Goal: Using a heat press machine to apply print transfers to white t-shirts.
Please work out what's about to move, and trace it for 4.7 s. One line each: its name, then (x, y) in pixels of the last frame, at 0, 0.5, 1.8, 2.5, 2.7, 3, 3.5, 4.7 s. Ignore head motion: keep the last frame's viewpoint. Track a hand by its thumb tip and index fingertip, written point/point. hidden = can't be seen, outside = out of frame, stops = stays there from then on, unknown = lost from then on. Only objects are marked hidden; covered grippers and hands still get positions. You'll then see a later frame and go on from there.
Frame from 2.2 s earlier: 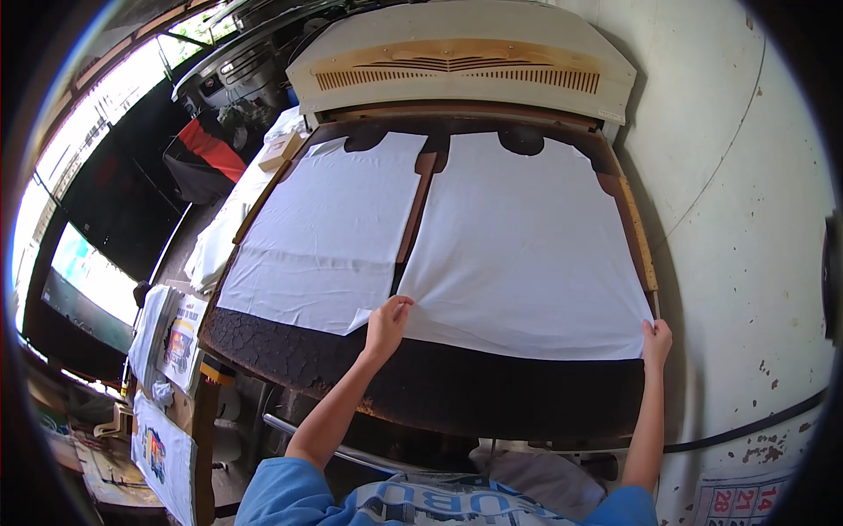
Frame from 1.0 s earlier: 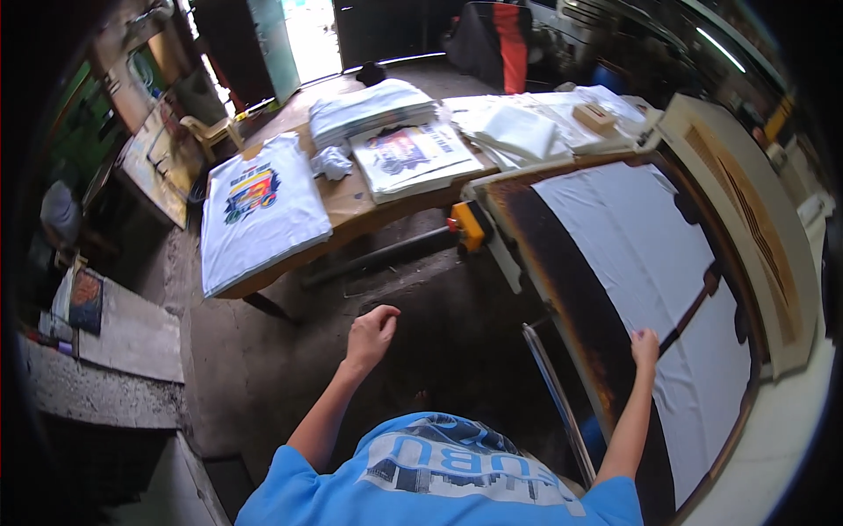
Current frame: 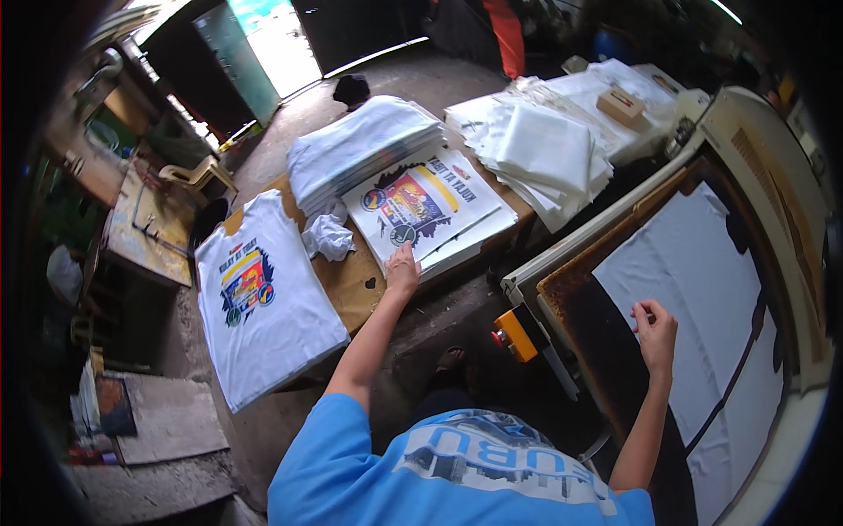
printed transfer sheet: (419, 206) (423, 209) (683, 254) (694, 302) (703, 289) (707, 283) stops
left hand: (418, 264)/(409, 245) (418, 265)/(417, 261) (635, 186)/(635, 191) (639, 283)/(644, 277) (654, 266)/(657, 260) (658, 259)/(663, 250) (657, 255)/(660, 246) (655, 281)/(655, 256)
right hand: (640, 307)/(638, 314) (602, 312)/(602, 321) (716, 316)/(716, 314) (698, 383)/(698, 381) (711, 361)/(711, 361) (718, 348)/(719, 349) (714, 346)/(715, 347) (710, 357)/(710, 356)

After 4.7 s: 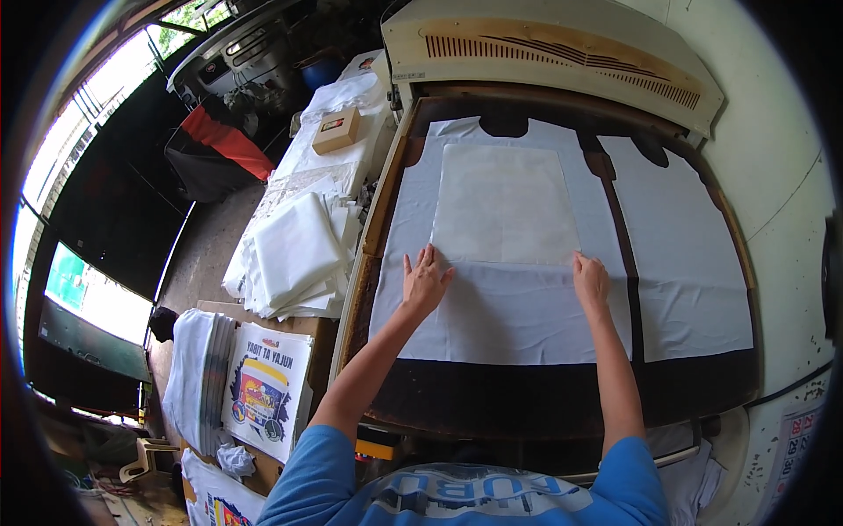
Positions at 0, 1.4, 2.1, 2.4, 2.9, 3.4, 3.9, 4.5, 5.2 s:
printed transfer sheet: (265, 389) (271, 385) (270, 381) (197, 350) (631, 367) (679, 328) (698, 279) (700, 277) (686, 229)
left hand: (451, 271)/(432, 248) (298, 420)/(299, 419) (255, 411)/(255, 412) (209, 390)/(213, 385) (626, 403)/(621, 402) (671, 275)/(672, 277) (652, 323)/(649, 296) (644, 300)/(643, 290) (643, 259)/(636, 242)
right hand: (577, 259)/(578, 255) (508, 382)/(506, 370) (549, 460)/(547, 447) (632, 480)/(633, 467) (655, 449)/(624, 428) (694, 375)/(682, 351) (723, 309)/(722, 292) (728, 318)/(727, 296) (713, 264)/(714, 256)

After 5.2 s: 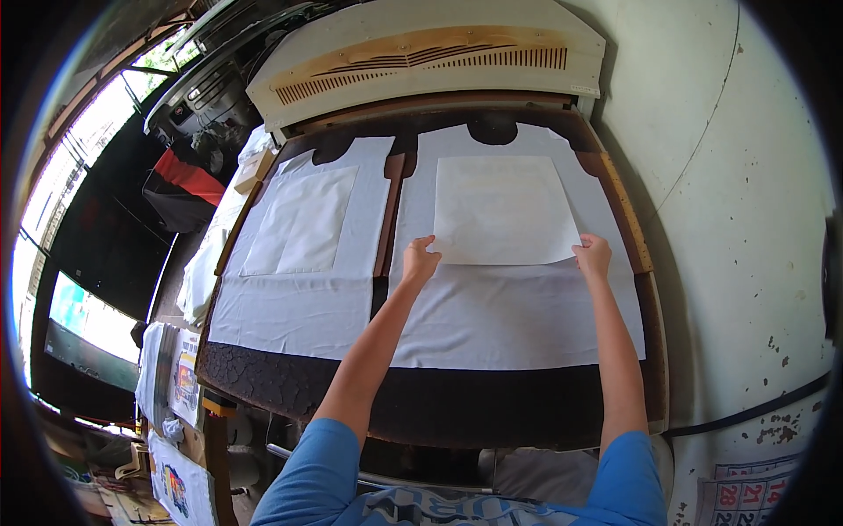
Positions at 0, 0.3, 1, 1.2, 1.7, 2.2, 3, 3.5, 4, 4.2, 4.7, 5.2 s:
printed transfer sheet: (503, 210) (500, 207) (500, 208) (498, 206) (501, 206) (500, 206) (411, 231) stops
heat press sliding tray with metal handle: (408, 274) (408, 274) (408, 274) (408, 274) (408, 274) (408, 274) (408, 274) (402, 263) (406, 234) (404, 221) (403, 197) (411, 168)
left hand: (435, 256)/(430, 238) (433, 253)/(430, 235) (436, 259)/(431, 244) (442, 270)/(434, 255) (447, 272)/(439, 256) (443, 276)/(434, 253) (301, 428)/(301, 423) (305, 428)/(306, 424) (310, 384)/(311, 381) (314, 355)/(316, 354) (282, 330)/(279, 319) (272, 327)/(273, 326)
right hand: (574, 247)/(578, 237) (572, 248)/(575, 239) (577, 251)/(580, 245) (575, 258)/(576, 255) (577, 259)/(577, 255) (580, 258)/(580, 254) (416, 457)/(414, 452) (426, 452)/(425, 453) (429, 404)/(429, 409) (428, 369)/(428, 374) (402, 286)/(403, 284) (388, 230)/(391, 231)

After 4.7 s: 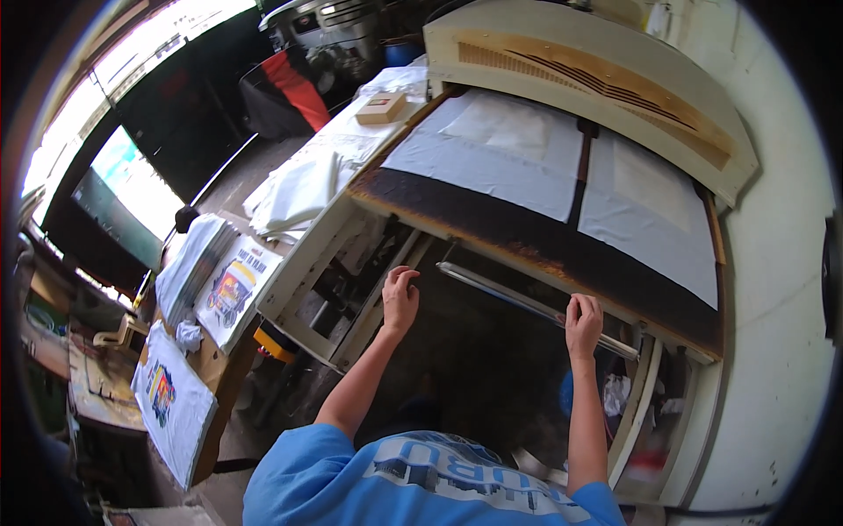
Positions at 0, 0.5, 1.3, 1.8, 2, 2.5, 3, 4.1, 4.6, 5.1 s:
heat press sliding tray with metal handle: (553, 204) (555, 172) (556, 148) (543, 131) (540, 128) (542, 129) (543, 124) stops
left hand: (414, 286)/(418, 273) (382, 273)/(383, 273) (386, 276)/(385, 284) (379, 277)/(383, 296) (378, 283)/(382, 301) (378, 286)/(382, 304) stops
right hand: (578, 298)/(578, 296) (558, 234)/(559, 235) (580, 174)/(584, 184) (574, 147)/(580, 156) (576, 143)/(583, 150) (576, 144)/(582, 144) (577, 141)/(583, 139) (576, 143)/(583, 136) (576, 143)/(576, 132) (525, 158)/(521, 147)

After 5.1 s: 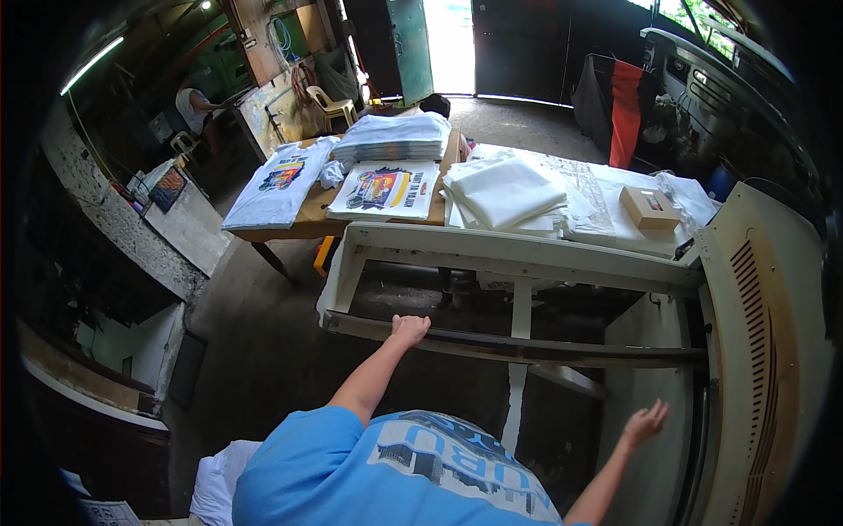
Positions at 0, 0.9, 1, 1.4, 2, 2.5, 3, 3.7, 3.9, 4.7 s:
left hand: (425, 321)/(419, 327) (434, 325)/(425, 327) (435, 330)/(426, 326) (432, 340)/(429, 320) (325, 441)/(325, 440) unknown
right hand: (648, 411)/(661, 400) (516, 339)/(520, 339) (518, 339)/(522, 340) (522, 337)/(527, 339) (437, 310)/(447, 310) (439, 292)/(451, 307) (442, 297)/(452, 312) (459, 311)/(465, 329) (460, 311)/(466, 330) (384, 228)/(409, 246)

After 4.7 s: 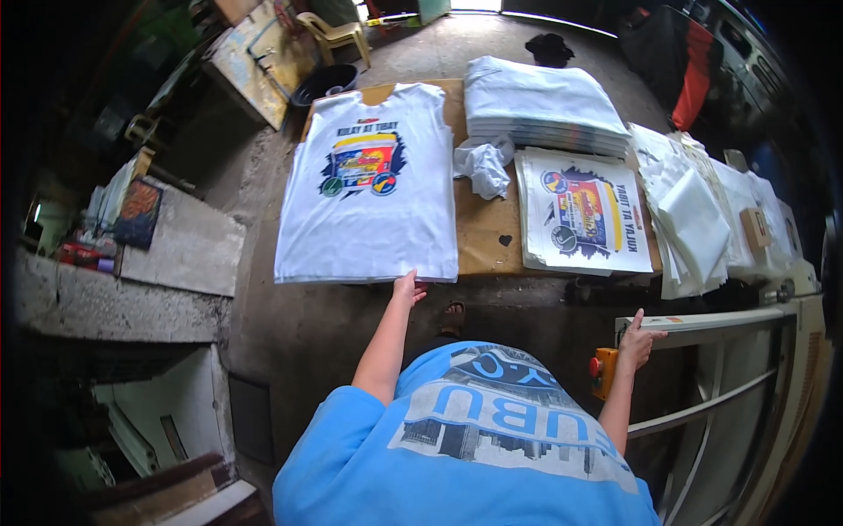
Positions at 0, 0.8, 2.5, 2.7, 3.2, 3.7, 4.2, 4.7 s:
bunch of printed transfer sheets: (582, 210) (588, 214) (584, 214) (586, 213) (572, 207) (576, 189) (576, 204) (575, 207)
left hand: (414, 269)/(417, 275) (556, 272)/(561, 257) (543, 249)/(537, 237) (545, 247)/(538, 234) (535, 239)/(531, 231) (561, 228)/(563, 225) (540, 261)/(541, 250) (546, 250)/(544, 243)

